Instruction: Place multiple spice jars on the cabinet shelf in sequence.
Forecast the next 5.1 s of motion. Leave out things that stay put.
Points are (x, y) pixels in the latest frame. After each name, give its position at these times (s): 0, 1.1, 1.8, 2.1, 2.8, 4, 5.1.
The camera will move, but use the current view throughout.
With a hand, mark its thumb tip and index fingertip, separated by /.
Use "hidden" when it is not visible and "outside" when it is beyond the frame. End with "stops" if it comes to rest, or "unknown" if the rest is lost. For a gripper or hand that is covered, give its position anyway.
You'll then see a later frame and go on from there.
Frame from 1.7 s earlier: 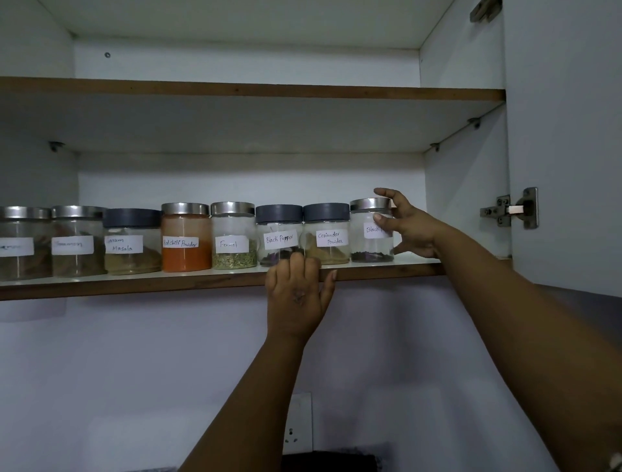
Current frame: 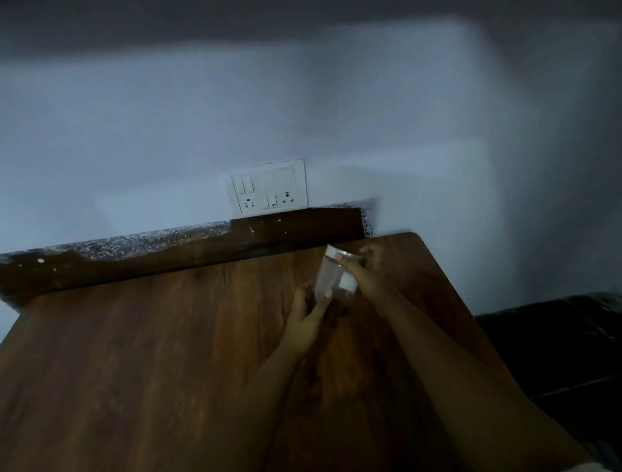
steel-lidded cloves jar: (337, 277) (261, 263) (256, 242) (263, 236) (404, 75) outside outside
left hand: (333, 291)/(323, 282) (253, 282)/(238, 244) (266, 290)/(240, 224) (273, 297)/(249, 213) (408, 157)/(369, 56) outside outside
right hand: (336, 253)/(354, 252) (276, 231)/(266, 239) (244, 251)/(266, 227) (235, 277)/(284, 205) (377, 128)/(438, 45) outside outside

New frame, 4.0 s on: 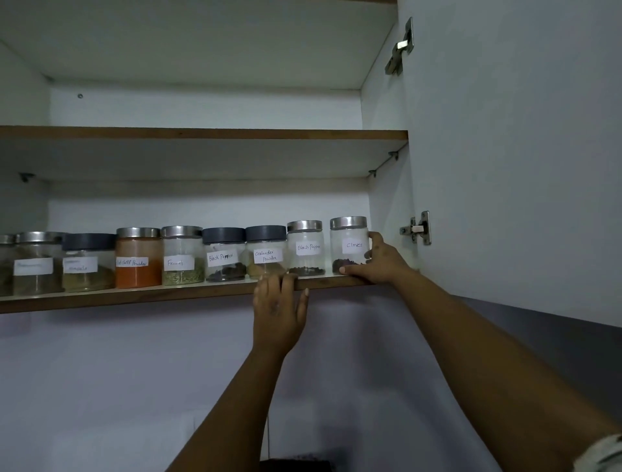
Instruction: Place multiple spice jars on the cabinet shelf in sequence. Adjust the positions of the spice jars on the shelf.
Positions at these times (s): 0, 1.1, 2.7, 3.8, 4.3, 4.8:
steel-lidded cinnamon jar: (5, 265) (5, 265) (5, 265) hidden hidden outside
steel-lidded cinnamon jar: (39, 263) (39, 263) (39, 263) hidden hidden (29, 252)
left hand: (302, 291)/(292, 282) (306, 295)/(291, 285) outside unknown
right hand: (340, 269)/(366, 233) (334, 267)/(374, 224) (9, 231)/(11, 215) unknown

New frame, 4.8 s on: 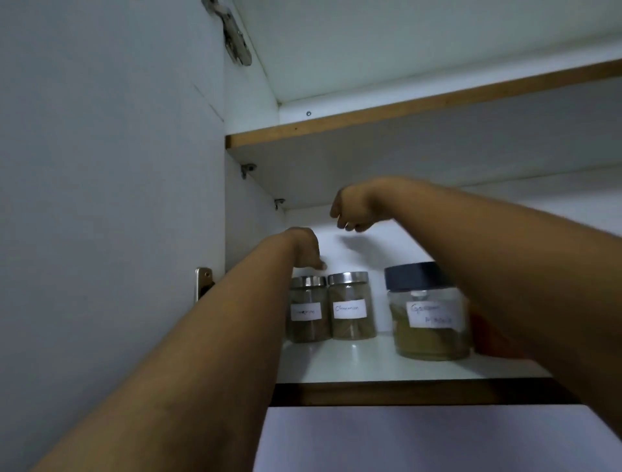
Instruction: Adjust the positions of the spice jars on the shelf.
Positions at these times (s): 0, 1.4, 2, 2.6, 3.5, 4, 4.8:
grey-lidded garam masala jar: (428, 311) (398, 305) (398, 306) (398, 306) hidden hidden (390, 299)
red chilli powder jar: (494, 338) (450, 299) (447, 301) (447, 301) (462, 310) stops
steel-lidded fennel jar: (578, 285) (578, 285) (578, 285) (578, 285) (578, 285) (594, 297) (511, 296)
grey-lidded black pepper jar: outside outside outside outside outside outside (535, 295)
left hand: (326, 263)/(312, 259) (415, 280)/(406, 274) (414, 276)/(407, 274) (416, 267)/(406, 263) (619, 178)/(615, 175) outside/(582, 238) (502, 259)/(496, 256)
right hand: (348, 226)/(340, 222) (440, 266)/(437, 264) (440, 269)/(433, 261) (433, 272)/(415, 248) outside outside (564, 258)/(544, 256)

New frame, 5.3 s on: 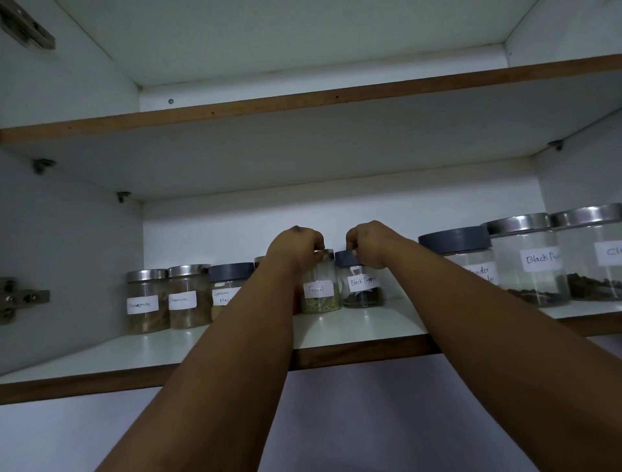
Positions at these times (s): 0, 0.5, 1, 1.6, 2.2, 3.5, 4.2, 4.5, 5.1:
grey-lidded coriander powder jar: (463, 253) (463, 253) (473, 273) (436, 272) (416, 273) stops
steel-lidded black pepper jar: (528, 261) (528, 261) (595, 258) (514, 261) (464, 266) (454, 265) stops
steel-lidded cloves jar: (593, 253) (593, 253) (593, 253) (593, 253) (593, 253) (593, 253) (538, 256) (508, 257) (497, 258)
left hand: (322, 251)/(318, 248) (381, 214)/(372, 202) (497, 225)/(471, 227) (441, 239)/(432, 237) (415, 244)/(412, 243) (610, 296)/(585, 325) (598, 288)/(582, 315) (598, 289)/(578, 313) (603, 288)/(580, 312)
right hand: (363, 253)/(351, 247) (380, 197)/(368, 186) (540, 198)/(509, 197) (494, 223)/(474, 221) (449, 232)/(442, 229) (579, 180)/(576, 183) (539, 225)/(521, 222) (511, 234)/(493, 225) (490, 236)/(487, 224)

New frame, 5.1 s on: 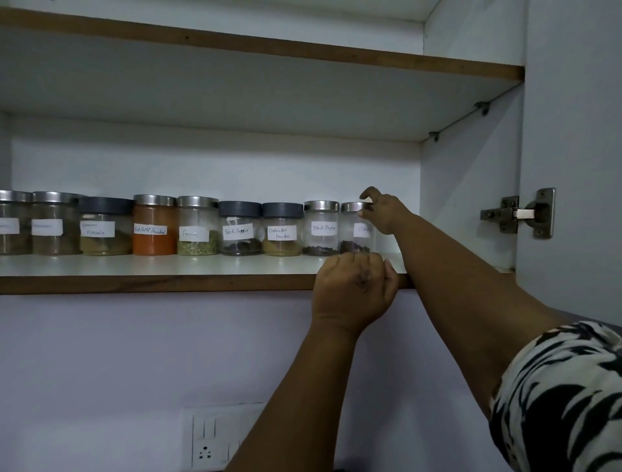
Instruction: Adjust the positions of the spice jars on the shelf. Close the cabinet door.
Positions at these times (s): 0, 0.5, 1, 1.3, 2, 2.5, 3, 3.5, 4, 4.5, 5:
wooden cabinet door with white inside: (573, 156) (573, 156) (573, 156) (573, 156) (573, 156) (573, 156) (573, 156) hidden hidden outside (402, 31)
left hand: (380, 256)/(367, 273) (380, 256)/(367, 273) (380, 256)/(367, 274) (379, 256)/(367, 274) (379, 258)/(368, 274) (371, 280)/(367, 289) (580, 380)/(502, 303) unknown
right hand: (359, 208)/(363, 198) (361, 209)/(364, 203) (363, 206)/(364, 196) (360, 207)/(365, 204) (371, 202)/(400, 173) (394, 268)/(390, 271) (611, 349)/(591, 274) unknown

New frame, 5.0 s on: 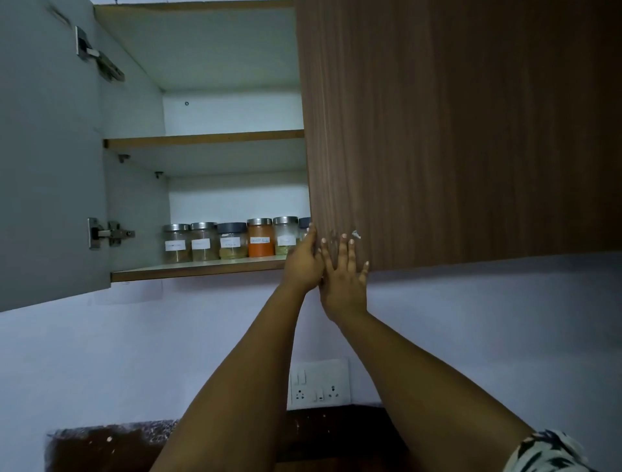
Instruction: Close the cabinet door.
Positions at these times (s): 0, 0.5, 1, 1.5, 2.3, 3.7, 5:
wooden cabinet door with white inside: (413, 131) (407, 144) (409, 131) stops
wooden cabinet door with white inside: (51, 151) (51, 151) (51, 151) (51, 151) outside (196, 150) (193, 158)
left hand: (320, 243)/(314, 220) (318, 241)/(322, 229) (321, 304)/(305, 267) (242, 380)/(220, 320) unknown
right hand: (319, 273)/(330, 237) (317, 273)/(328, 243) (322, 303)/(335, 269) (271, 364)/(297, 312) outside (309, 263)/(322, 234) (315, 268)/(329, 239)

